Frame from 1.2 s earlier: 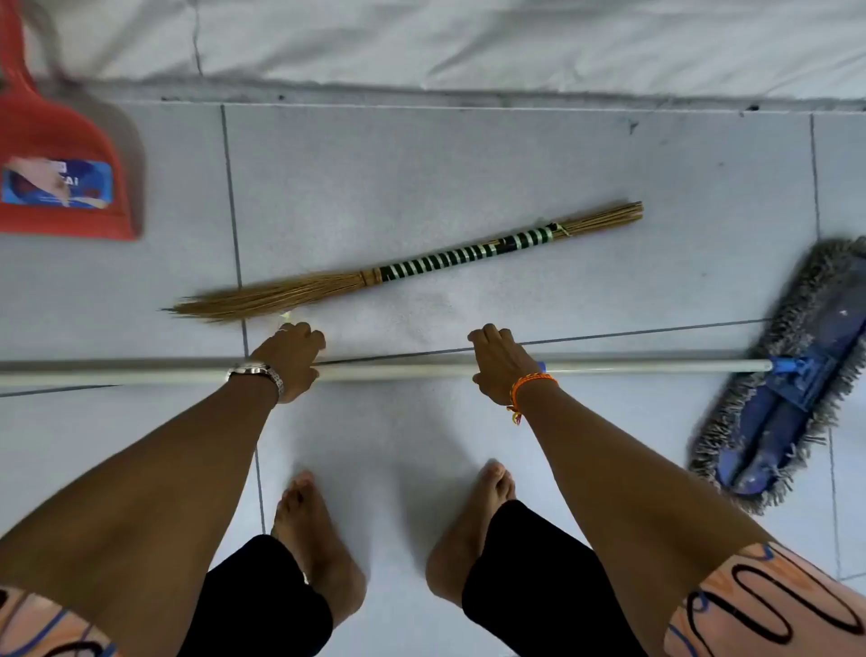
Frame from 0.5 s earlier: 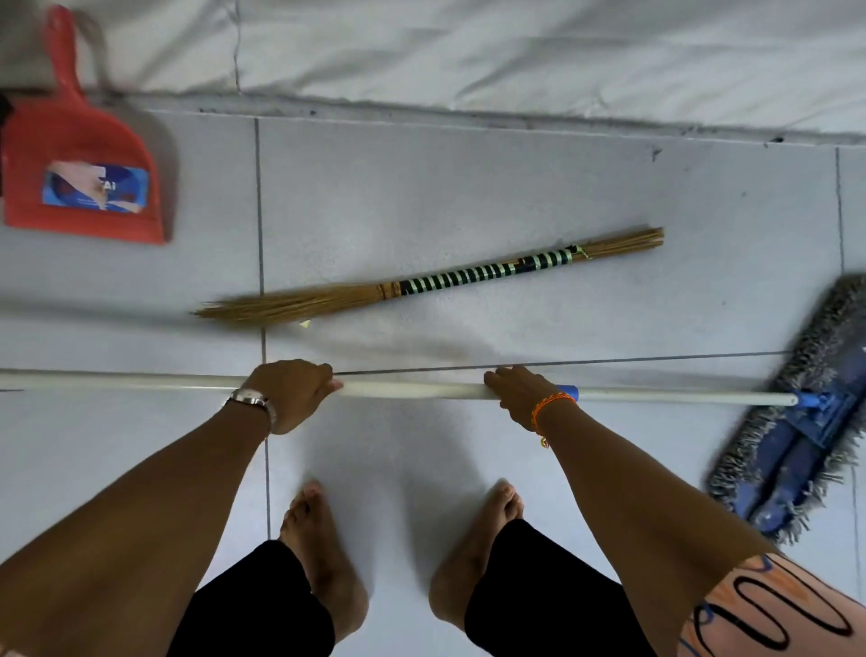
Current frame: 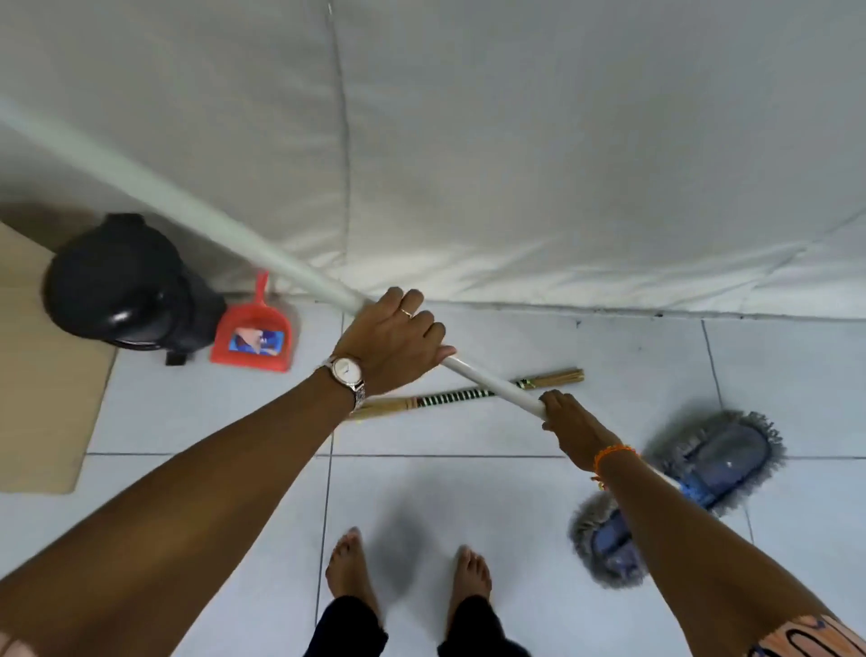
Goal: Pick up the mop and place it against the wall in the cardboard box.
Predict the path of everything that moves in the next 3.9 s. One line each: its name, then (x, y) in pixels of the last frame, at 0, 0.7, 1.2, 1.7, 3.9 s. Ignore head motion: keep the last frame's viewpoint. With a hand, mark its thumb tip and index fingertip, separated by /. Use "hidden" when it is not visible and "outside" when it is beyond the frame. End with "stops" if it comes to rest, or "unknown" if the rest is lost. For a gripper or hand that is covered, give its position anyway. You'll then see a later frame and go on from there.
blue flat mop with white handle: (544, 410) (90, 392) hidden hidden outside
right hand: (554, 422)/(544, 408) (225, 284)/(221, 278) outside outside outside

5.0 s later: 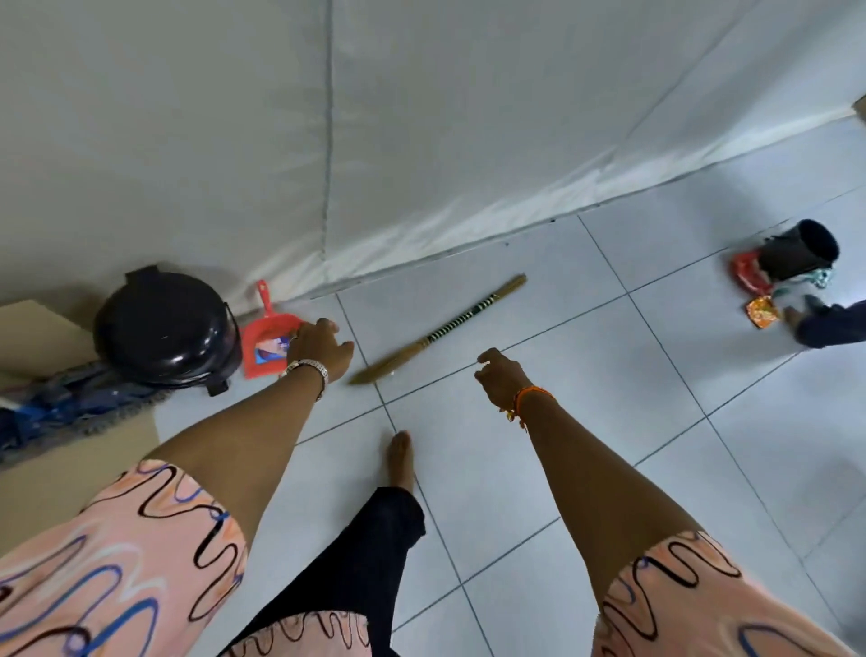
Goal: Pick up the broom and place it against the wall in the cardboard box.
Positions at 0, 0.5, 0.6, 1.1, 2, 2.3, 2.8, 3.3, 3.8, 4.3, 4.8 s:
straw broom with striped grip: (440, 332) (440, 332) (440, 332) (440, 332) (446, 296) (440, 242) (204, 336) outside outside outside outside
left hand: (352, 347)/(339, 338) (454, 293)/(440, 286) (470, 290)/(455, 282) (465, 319)/(453, 309) (448, 303)/(447, 293) (447, 254)/(444, 242) (258, 354)/(236, 348) outside outside outside outside
right hand: (483, 376)/(482, 365) (577, 293)/(564, 286) (579, 285)/(566, 280) (511, 296)/(507, 287) (482, 244)/(480, 247) (478, 153)/(477, 151) (147, 199)/(126, 176) outside outside outside outside

